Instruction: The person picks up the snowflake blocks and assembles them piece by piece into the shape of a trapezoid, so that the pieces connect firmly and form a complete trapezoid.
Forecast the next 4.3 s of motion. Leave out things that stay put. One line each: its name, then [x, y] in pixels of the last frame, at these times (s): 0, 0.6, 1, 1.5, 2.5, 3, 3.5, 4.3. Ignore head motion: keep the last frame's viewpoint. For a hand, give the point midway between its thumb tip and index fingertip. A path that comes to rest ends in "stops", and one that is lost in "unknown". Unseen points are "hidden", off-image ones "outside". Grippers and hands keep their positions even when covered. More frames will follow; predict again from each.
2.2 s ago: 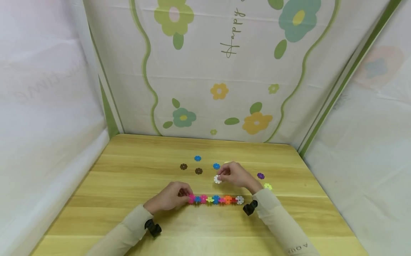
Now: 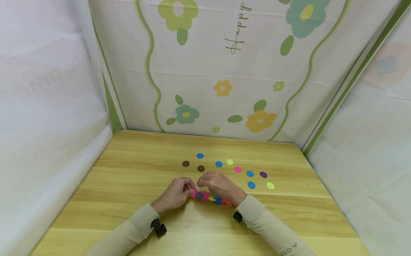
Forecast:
right hand: [201, 187] [200, 183] [199, 185] [198, 185] [193, 190] [194, 191] [196, 189] [197, 189]

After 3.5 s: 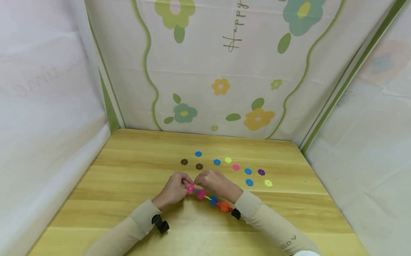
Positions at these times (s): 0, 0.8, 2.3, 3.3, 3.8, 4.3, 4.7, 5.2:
brown snowflake block: [199, 166] [199, 166] [204, 169] [191, 179] [191, 180] [194, 184] [194, 182] [196, 186]
right hand: [194, 187] [196, 187] [204, 172] [191, 181] [191, 183] [193, 185] [193, 168] [180, 163]

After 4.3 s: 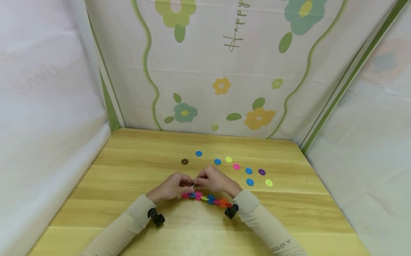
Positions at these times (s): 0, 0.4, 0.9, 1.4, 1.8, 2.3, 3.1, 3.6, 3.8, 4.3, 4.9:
brown snowflake block: [185, 161] [185, 161] [183, 160] [195, 163] [201, 166] [203, 172] [200, 173] [197, 175] [197, 176] [199, 176] hidden
left hand: [195, 189] [195, 187] [195, 185] [199, 185] [195, 182] [193, 181] [192, 181] [189, 182] [188, 183] [195, 179] [198, 179]
right hand: [194, 185] [194, 168] [181, 163] [193, 164] [202, 167] [204, 174] [199, 176] [196, 176] [196, 177] [197, 178] [202, 169]

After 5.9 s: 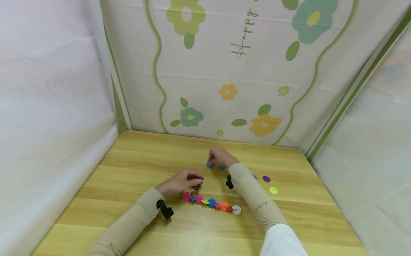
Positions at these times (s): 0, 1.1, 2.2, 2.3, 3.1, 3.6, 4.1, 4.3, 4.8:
blue snowflake block: [209, 165] [208, 175] [207, 178] [207, 179] [205, 176] stops
blue snowflake block: [222, 168] [222, 168] [222, 168] [222, 168] [222, 168] [221, 166] [224, 173] stops
right hand: [208, 165] [208, 175] [206, 178] [206, 179] [220, 163] [220, 167] [223, 174] stops

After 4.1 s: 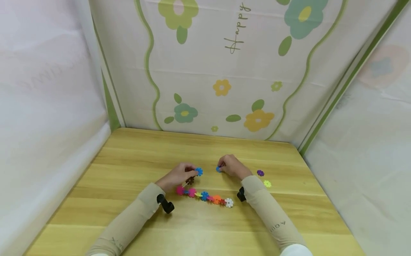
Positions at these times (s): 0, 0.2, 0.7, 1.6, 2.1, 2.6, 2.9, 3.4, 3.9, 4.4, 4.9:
blue snowflake block: [219, 169] [220, 170] [219, 172] [207, 173] [206, 175] stops
yellow snowflake block: [228, 161] [228, 161] [228, 161] [228, 161] [228, 161] [228, 161] [228, 161] [227, 161] [227, 162] [225, 171] [215, 178]
right hand: [218, 170] [219, 173] [220, 172] [207, 176] [204, 178] [202, 178] [202, 180] [226, 166] [227, 164] [227, 172] [216, 179]

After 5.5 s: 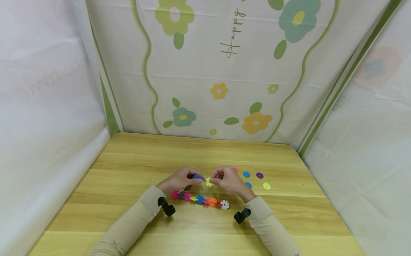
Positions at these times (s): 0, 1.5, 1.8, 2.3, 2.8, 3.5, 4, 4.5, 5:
brown snowflake block: [187, 188] [182, 187] stops
blue snowflake block: [196, 176] [190, 174] [189, 173] [189, 173] [189, 176] [190, 177] stops
blue snowflake block: [202, 180] [196, 176] [195, 175] [195, 175] [194, 172] hidden hidden hidden hidden
yellow snowflake block: [209, 181] [202, 178] [201, 177] [200, 175] [199, 173] [201, 173] stops
blue snowflake block: [249, 185] [249, 185] [249, 185] [249, 185] [247, 184] [219, 176] [208, 173] [207, 173] [206, 176]
left hand: [203, 182] [197, 178] [197, 178] [196, 176] [195, 173] [199, 173] stops
right hand: [210, 183] [203, 178] [203, 177] [221, 171] [247, 188] [220, 178] [208, 175] [205, 177] [205, 177]

